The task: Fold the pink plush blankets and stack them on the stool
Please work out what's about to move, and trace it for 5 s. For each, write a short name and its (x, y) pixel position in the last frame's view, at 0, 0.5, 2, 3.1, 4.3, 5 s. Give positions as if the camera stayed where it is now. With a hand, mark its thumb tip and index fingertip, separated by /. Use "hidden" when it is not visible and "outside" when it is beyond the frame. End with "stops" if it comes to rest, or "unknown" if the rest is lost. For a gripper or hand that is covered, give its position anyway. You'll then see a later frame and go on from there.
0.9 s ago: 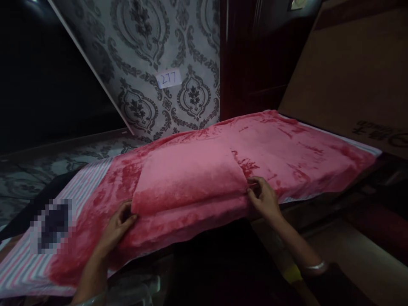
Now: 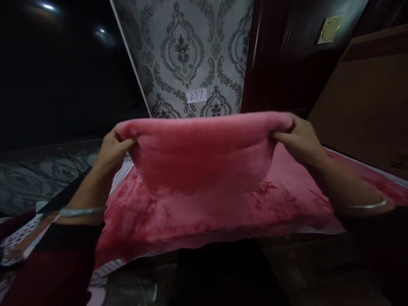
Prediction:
folded pink plush blanket: (203, 155) (207, 180) (205, 184) stops
right hand: (269, 136)/(266, 127) (234, 156)/(235, 152) (224, 175)/(218, 164) (198, 170)/(194, 164) (171, 166)/(170, 163) (226, 203)/(220, 188)

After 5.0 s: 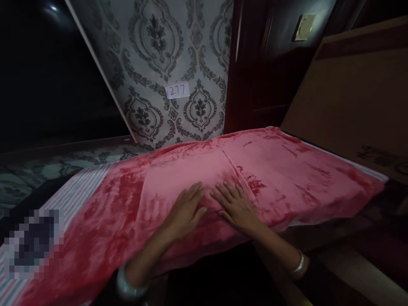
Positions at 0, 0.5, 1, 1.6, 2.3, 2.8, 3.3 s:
folded pink plush blanket: (190, 187) (190, 187) (190, 187) (190, 187) (196, 189) (196, 195) (194, 191)
left hand: (201, 206)/(206, 189) (224, 166)/(224, 156) (221, 154)/(219, 149) (176, 200)/(176, 187) (151, 209)/(149, 199) (143, 221)/(138, 204) (190, 238)/(190, 211)
right hand: (218, 210)/(210, 194) (217, 213)/(211, 193) (219, 212)/(211, 193) (224, 208)/(217, 195) (243, 187)/(240, 181) (249, 194)/(247, 182) (244, 191)/(240, 181)

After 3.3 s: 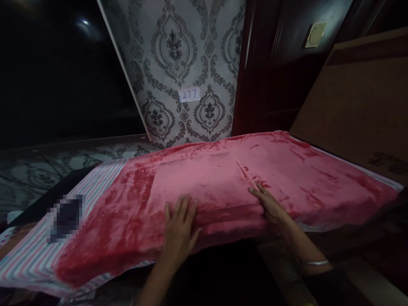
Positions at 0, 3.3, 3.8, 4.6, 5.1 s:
left hand: (196, 226)/(196, 202) outside outside unknown

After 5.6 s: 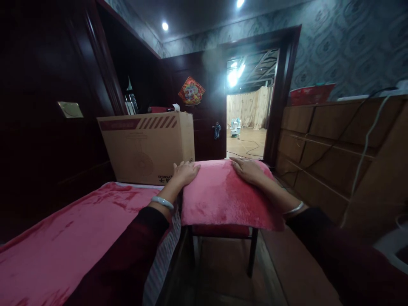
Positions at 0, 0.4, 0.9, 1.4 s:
left hand: (200, 164)/(198, 165) (238, 163)/(239, 164) (205, 164)/(205, 166) (201, 165)/(201, 166)
right hand: (234, 161)/(230, 158) (238, 163)/(238, 164) (238, 165)/(237, 165) (230, 169)/(230, 161)

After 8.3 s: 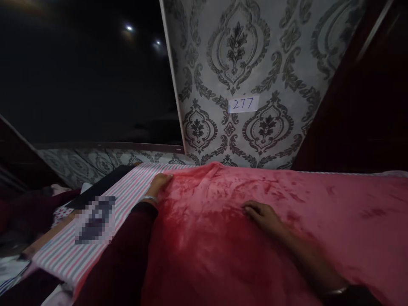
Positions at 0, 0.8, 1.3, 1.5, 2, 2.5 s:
large pink plush blanket: (274, 229) (259, 229) (263, 226) (263, 225) (257, 224) hidden
left hand: (172, 175)/(169, 178) (206, 198)/(208, 194) (168, 164)/(168, 162) (172, 168)/(171, 168) (169, 163)/(166, 165) unknown

